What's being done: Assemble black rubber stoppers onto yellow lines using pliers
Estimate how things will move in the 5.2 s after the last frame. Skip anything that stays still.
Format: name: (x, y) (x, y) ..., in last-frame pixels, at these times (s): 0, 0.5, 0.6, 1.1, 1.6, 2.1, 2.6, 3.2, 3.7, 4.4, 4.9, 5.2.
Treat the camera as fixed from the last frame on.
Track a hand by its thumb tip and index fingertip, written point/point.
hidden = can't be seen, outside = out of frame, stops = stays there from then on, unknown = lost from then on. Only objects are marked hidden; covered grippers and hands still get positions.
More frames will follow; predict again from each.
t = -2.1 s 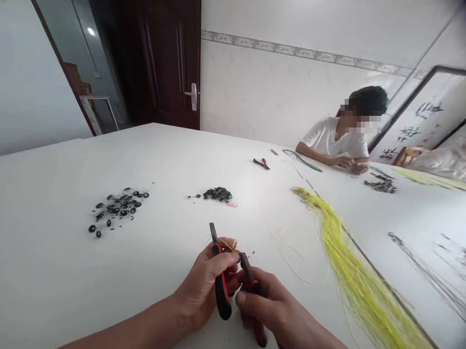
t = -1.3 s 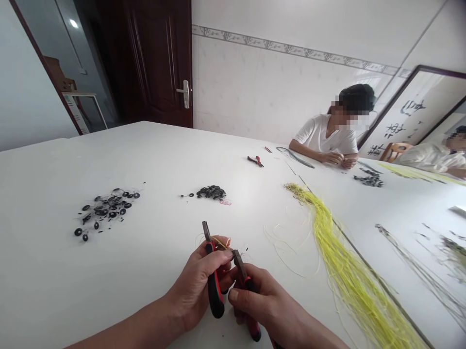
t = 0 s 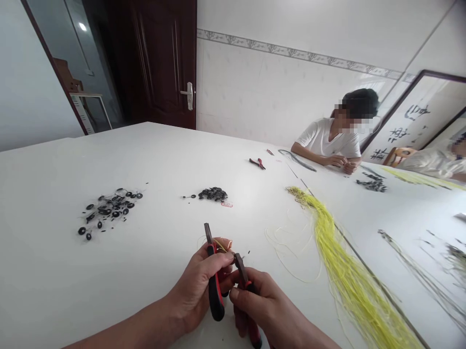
red and black flat-nose pliers: (248, 296) (249, 297) (249, 296) (249, 298) (252, 303) (249, 293) (248, 298) (252, 303) (254, 287) (250, 296) (251, 300) (253, 303)
yellow line with black stopper and bead: (229, 252) (230, 253) (231, 253) (230, 254) (229, 254) (231, 250) (231, 254) (231, 255) (236, 245) (229, 252) (232, 257) (233, 257)
left hand: (232, 253)/(227, 246) (233, 257)/(229, 246) (233, 257)/(229, 248) (232, 255)/(228, 247) (231, 256)/(227, 247) (232, 254)/(228, 246) (233, 253)/(229, 244) (233, 255)/(230, 246) (230, 245)/(235, 238) (232, 253)/(229, 237) (235, 258)/(232, 240) (235, 257)/(232, 241)
right hand: (234, 291)/(224, 294) (232, 286)/(224, 292) (233, 289)/(224, 293) (234, 298)/(226, 292) (235, 295)/(226, 294) (235, 293)/(224, 289) (234, 292)/(225, 292) (234, 288)/(227, 293) (238, 276)/(232, 280) (235, 287)/(225, 288) (236, 289)/(226, 294) (236, 295)/(229, 298)

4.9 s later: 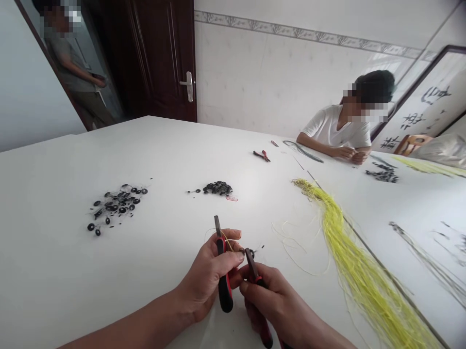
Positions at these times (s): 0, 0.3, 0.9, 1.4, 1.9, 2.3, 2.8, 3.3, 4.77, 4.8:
red and black flat-nose pliers: (223, 264) (224, 264) (225, 265) (233, 275) (236, 279) (241, 285) (240, 273) (227, 262) (216, 253) (217, 253)
red and black flat-nose pliers: (259, 293) (261, 296) (262, 294) (272, 282) (277, 276) (277, 271) (275, 274) (274, 282) (269, 280) (267, 281)
yellow line with black stopper and bead: (240, 251) (240, 251) (242, 249) (253, 236) (260, 228) (261, 225) (255, 228) (252, 234) (246, 234) (245, 237)
left hand: (242, 252)/(239, 235) (242, 252)/(238, 235) (242, 252)/(240, 237) (246, 286)/(260, 265) (248, 296)/(260, 254) (247, 298)/(261, 296) (258, 273)/(261, 254) (248, 255)/(241, 241) (236, 239)/(231, 230) (237, 239)/(231, 230)
right hand: (244, 282)/(234, 287) (244, 288)/(237, 291) (244, 283)/(238, 289) (250, 261)/(249, 273) (260, 254)/(253, 259) (262, 252)/(255, 256) (256, 253)/(254, 263) (255, 261)/(251, 269) (251, 263)/(243, 264) (250, 266)/(241, 267)

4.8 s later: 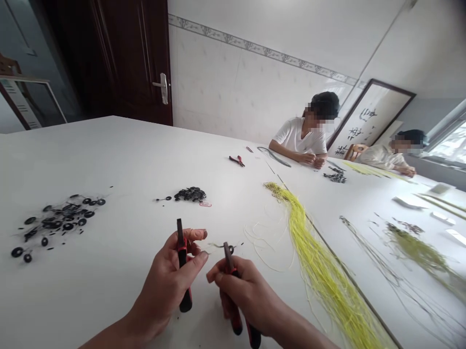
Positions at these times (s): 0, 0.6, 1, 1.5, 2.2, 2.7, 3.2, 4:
red and black flat-nose pliers: (183, 266) (190, 274) (189, 274) (190, 276) (189, 276) (190, 278) (191, 278) (202, 294)
red and black flat-nose pliers: (235, 288) (230, 301) (229, 299) (228, 300) (228, 301) (229, 301) (231, 306) (244, 276)
yellow line with black stopper and bead: (215, 245) (213, 257) (212, 256) (212, 256) (211, 258) (213, 258) (213, 259) (229, 235)
left hand: (205, 248)/(200, 239) (211, 258)/(208, 252) (209, 258)/(207, 252) (209, 257)/(207, 252) (210, 258)/(207, 253) (213, 259)/(208, 254) (215, 259)/(213, 253) (225, 284)/(215, 296)
right hand: (219, 275)/(211, 277) (213, 293)/(204, 294) (211, 292)/(203, 296) (213, 295)/(203, 297) (214, 303)/(200, 308) (213, 295)/(202, 300) (215, 307)/(199, 311) (230, 262)/(219, 261)

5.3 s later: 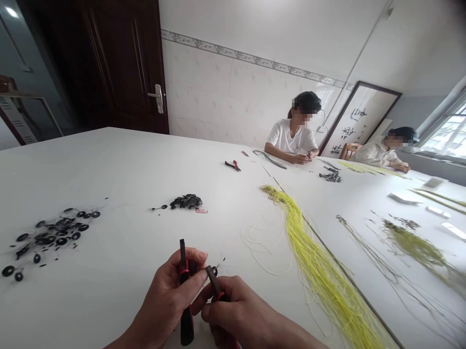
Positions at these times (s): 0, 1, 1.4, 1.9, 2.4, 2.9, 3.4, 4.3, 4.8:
right hand: (207, 313)/(195, 313) (207, 313)/(194, 314) (208, 315)/(194, 315) (217, 346)/(204, 323) outside/(199, 319) (220, 348)/(208, 315) (228, 346)/(209, 323) (216, 335)/(202, 309) (218, 310)/(205, 315)

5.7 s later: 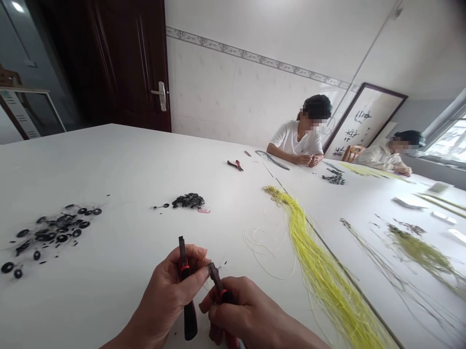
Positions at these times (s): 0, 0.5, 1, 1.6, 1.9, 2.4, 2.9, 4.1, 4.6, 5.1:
red and black flat-nose pliers: (226, 304) (234, 304) (234, 311) (229, 306) (228, 305) (225, 304) (226, 305) (224, 306) (228, 310) (231, 310)
left hand: (209, 262)/(203, 258) (211, 268)/(206, 259) (209, 271)/(208, 260) (207, 265)/(203, 260) (207, 262)/(201, 255) (207, 261)/(202, 254) (207, 261)/(201, 253) (206, 262)/(202, 256) (209, 268)/(206, 254) (208, 269)/(209, 254)
right hand: (219, 315)/(205, 311) (223, 308)/(214, 309) (222, 306)/(211, 314) (219, 313)/(208, 314) (219, 315)/(207, 313) (217, 316)/(208, 316) (218, 316)/(206, 317) (215, 315)/(207, 319) (214, 309)/(205, 315) (214, 312)/(205, 322)

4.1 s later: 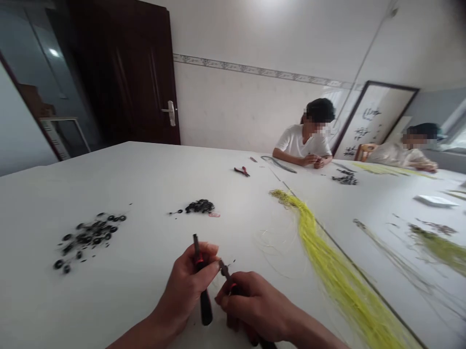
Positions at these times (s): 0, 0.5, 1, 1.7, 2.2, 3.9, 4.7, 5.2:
red and black flat-nose pliers: (237, 299) (241, 302) (244, 303) (244, 308) (242, 302) (237, 296) (235, 303) (234, 302)
yellow line with black stopper and bead: (218, 260) (222, 261) (225, 260) (227, 263) (224, 261) (220, 270) (221, 267) (221, 265)
left hand: (219, 258)/(215, 253) (221, 263)/(219, 251) (221, 264)/(221, 251) (224, 266)/(223, 254) (223, 264)/(220, 254) (218, 273)/(217, 268) (217, 265)/(217, 262) (218, 263)/(216, 265)
right hand: (229, 306)/(223, 310) (228, 300)/(221, 307) (228, 304)/(221, 312) (230, 306)/(221, 316) (229, 308)/(219, 317) (217, 303)/(220, 314) (228, 330)/(219, 314) (236, 327)/(221, 302)

